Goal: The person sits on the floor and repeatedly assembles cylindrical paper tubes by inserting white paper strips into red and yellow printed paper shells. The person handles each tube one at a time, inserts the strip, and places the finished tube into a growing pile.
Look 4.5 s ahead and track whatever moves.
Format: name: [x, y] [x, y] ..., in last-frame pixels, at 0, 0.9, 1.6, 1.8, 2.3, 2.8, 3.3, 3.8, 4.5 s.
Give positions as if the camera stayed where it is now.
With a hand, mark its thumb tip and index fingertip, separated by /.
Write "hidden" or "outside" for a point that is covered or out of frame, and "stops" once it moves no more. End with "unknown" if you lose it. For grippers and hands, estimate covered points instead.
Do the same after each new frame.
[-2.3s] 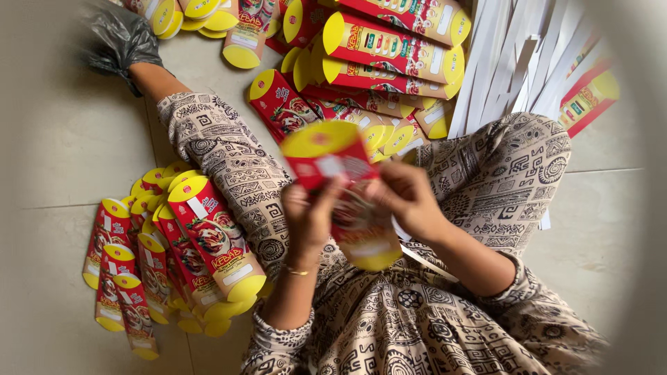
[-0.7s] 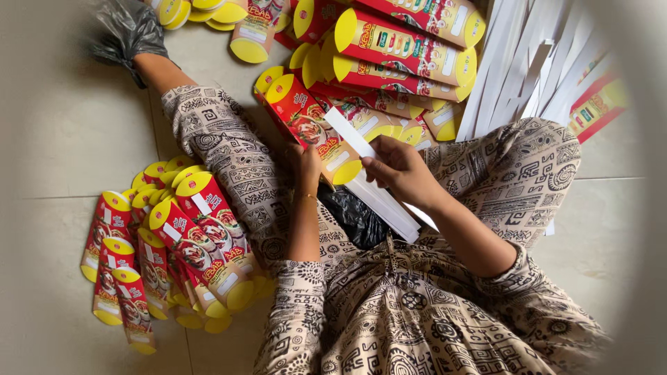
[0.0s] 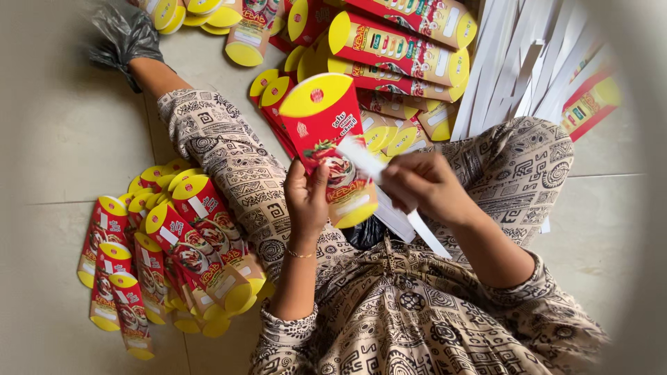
red and yellow kebab sleeve: [331, 149] [361, 209] [380, 205] [378, 203] [389, 202] [329, 187] [193, 271] stops
red and yellow kebab sleeve: hidden [310, 131] [310, 131] [310, 131] [310, 131] [310, 131] [310, 131] [304, 131] [298, 205]
white paper strip: [394, 190] [358, 162] [401, 113] [373, 103] [380, 144] [300, 159] [167, 235] stops
white paper strip: hidden hidden hidden hidden hidden hidden [376, 198] [388, 192] [426, 178]
left hand: [323, 167]/[325, 165] [357, 210]/[356, 180] [355, 222]/[364, 156] [349, 217]/[371, 181] [370, 177]/[369, 177] [304, 171]/[304, 169] [188, 220]/[118, 223] [322, 126]/[271, 130] [281, 217]/[293, 174]
right hand: [394, 171]/[385, 184] [400, 155]/[399, 144] [399, 159]/[422, 136] [382, 164]/[378, 139] [409, 154]/[393, 152] [362, 216]/[355, 207] [396, 211]/[371, 209] [389, 202]/[384, 197] [344, 185]/[346, 169]

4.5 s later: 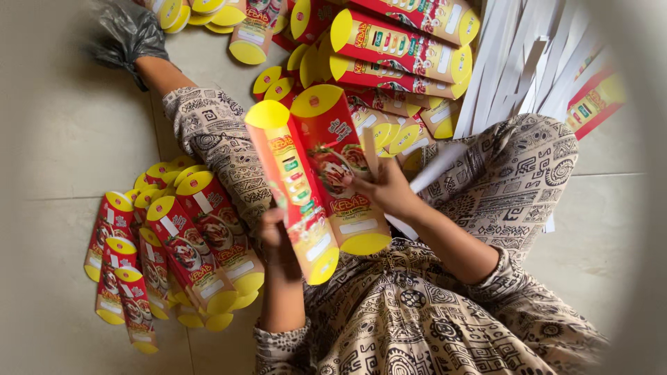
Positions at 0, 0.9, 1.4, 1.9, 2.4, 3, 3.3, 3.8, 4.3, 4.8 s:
red and yellow kebab sleeve: [294, 194] [324, 162] [345, 197] [356, 207] [353, 188] [368, 213] [367, 209] [379, 200] [248, 214] [218, 242]
red and yellow kebab sleeve: [340, 170] [342, 130] [342, 130] [342, 130] [342, 130] [342, 130] [342, 130] [342, 130] [342, 130] [358, 156]
white paper strip: [427, 175] [354, 194] [350, 194] [353, 163] [384, 177] [349, 147] [354, 149] [374, 169] [204, 191] [190, 217]
left hand: [282, 211]/[294, 170] [311, 186]/[310, 179] [337, 202]/[338, 175] [350, 216]/[351, 175] [343, 209]/[332, 145] [355, 159]/[352, 155] [362, 161]/[365, 161] [375, 182]/[375, 178] [215, 198]/[206, 200] [376, 151]/[318, 139]
right hand: [345, 181]/[347, 165] [362, 164]/[370, 170] [384, 146]/[373, 143] [390, 157]/[393, 159] [391, 178]/[395, 161] [380, 159]/[381, 170] [385, 158]/[387, 173] [402, 155]/[397, 171] [364, 240]/[362, 235] [406, 220]/[396, 223]

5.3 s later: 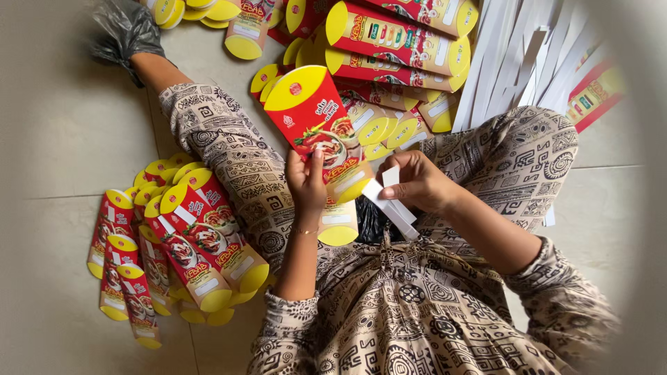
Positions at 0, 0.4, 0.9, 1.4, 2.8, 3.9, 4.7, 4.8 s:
red and yellow kebab sleeve: [318, 133] [336, 185] [372, 218] [357, 188] [373, 205] [116, 248] stops
red and yellow kebab sleeve: [338, 211] [338, 211] [338, 211] [338, 211] [338, 211] [332, 180] [337, 160] [338, 159]
white paper strip: [393, 185] [366, 176] [384, 169] [356, 155] [360, 167] hidden [111, 224] [111, 224]
white paper strip: hidden [437, 245] [437, 245] [437, 245] [437, 245] [428, 227] [394, 198] [379, 200]
left hand: [317, 153]/[317, 146] [337, 181]/[338, 168] [358, 220]/[368, 181] [336, 236]/[375, 180] [355, 168]/[357, 164] [340, 173]/[283, 143] [328, 165]/[328, 151] [329, 166]/[329, 152]
right hand: [387, 194]/[394, 188] [365, 155]/[368, 170] [404, 119]/[391, 131] [445, 123]/[451, 90] [387, 164]/[382, 170] [457, 249]/[436, 255] [400, 198]/[400, 199] [382, 193]/[383, 198]

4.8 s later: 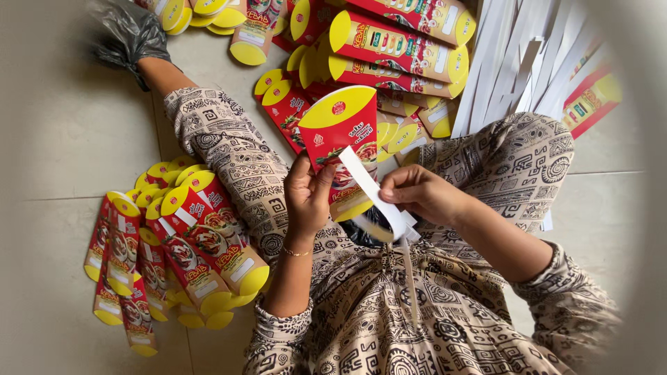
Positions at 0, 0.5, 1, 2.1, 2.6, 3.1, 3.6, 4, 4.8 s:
red and yellow kebab sleeve: [345, 154] [355, 176] [357, 209] [360, 213] [349, 187] [392, 198] [381, 203] [332, 171] [197, 239]
red and yellow kebab sleeve: [292, 120] [292, 120] [292, 120] [292, 120] [292, 120] [292, 120] [292, 120] [292, 120] [305, 129]
white paper strip: [380, 200] [406, 229] [370, 164] [378, 180] [383, 177] [388, 106] [371, 153] [312, 139] [172, 208]
left hand: [333, 167]/[333, 153] [351, 190]/[352, 179] [353, 216]/[364, 205] [339, 235]/[380, 199] [346, 226]/[332, 158] [369, 199]/[379, 171] [367, 154]/[366, 165] [315, 159]/[313, 161] [321, 132]/[264, 134]
right hand: [384, 193]/[385, 198] [388, 185]/[380, 191] [406, 146]/[403, 153] [421, 169]/[413, 167] [440, 182]/[436, 146] [396, 147]/[402, 154] [404, 150]/[399, 158] [367, 222]/[363, 214] [464, 247]/[434, 251]

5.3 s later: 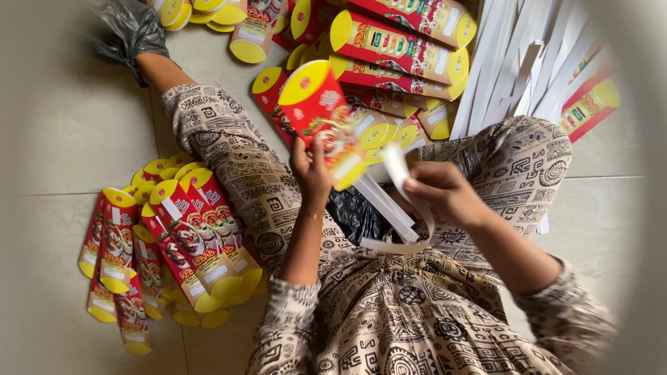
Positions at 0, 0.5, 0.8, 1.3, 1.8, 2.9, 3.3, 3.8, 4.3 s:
red and yellow kebab sleeve: [323, 125] [358, 179] [383, 214] [369, 205] [357, 175] [360, 184] [386, 191] [389, 193] [309, 176]
white paper strip: [415, 203] [389, 202] [387, 193] [376, 178] [345, 139] [395, 180] [400, 97] [376, 147] [275, 148]
left hand: [317, 137]/[318, 137] [359, 191]/[365, 187] [369, 223]/[388, 190] [359, 213]/[370, 194] [345, 217]/[344, 148] [360, 224]/[335, 142] [369, 216]/[379, 153] [368, 166]/[372, 155] [285, 162]/[282, 161]
right hand: [406, 184]/[406, 196] [406, 148]/[391, 170] [427, 118]/[419, 132] [415, 154]/[410, 153] [407, 159]/[421, 131] [413, 198]/[420, 167] [388, 157]/[386, 142] [399, 150]/[401, 168] [354, 224]/[348, 214]

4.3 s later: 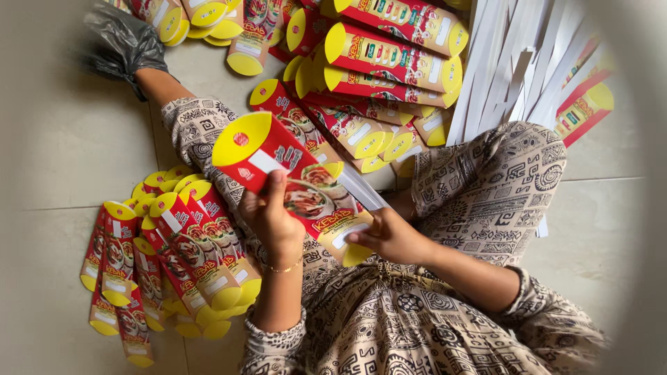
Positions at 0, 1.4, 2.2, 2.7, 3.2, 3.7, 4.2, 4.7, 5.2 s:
red and yellow kebab sleeve: [302, 191] [175, 244] stops
red and yellow kebab sleeve: [292, 127] [311, 151] [300, 202] [348, 214] [349, 185] [366, 215] [372, 214] [284, 205] [159, 243]
white paper strip: [268, 165] [147, 218] stops
white paper strip: hidden [374, 194] [349, 239] [352, 182] [401, 193] [340, 135] [359, 175] [242, 185] [169, 217]
white paper strip: hidden hidden [425, 240] [420, 258] [420, 258] [420, 258] [420, 258] [420, 258] [411, 213]
left hand: [280, 176]/[277, 174] [301, 158]/[305, 166] [295, 203]/[275, 151] [340, 221]/[335, 178] [345, 218]/[322, 150] [349, 171]/[351, 168] [355, 171]/[356, 180] [247, 193]/[236, 187] [315, 138]/[262, 144]
right hand: [351, 234]/[345, 224] [364, 189]/[366, 191] [395, 205]/[373, 201] [385, 159]/[384, 164] [391, 190]/[403, 171] [376, 162]/[371, 170] [388, 165]/[387, 180] [357, 248]/[368, 254] [416, 236]/[410, 234]

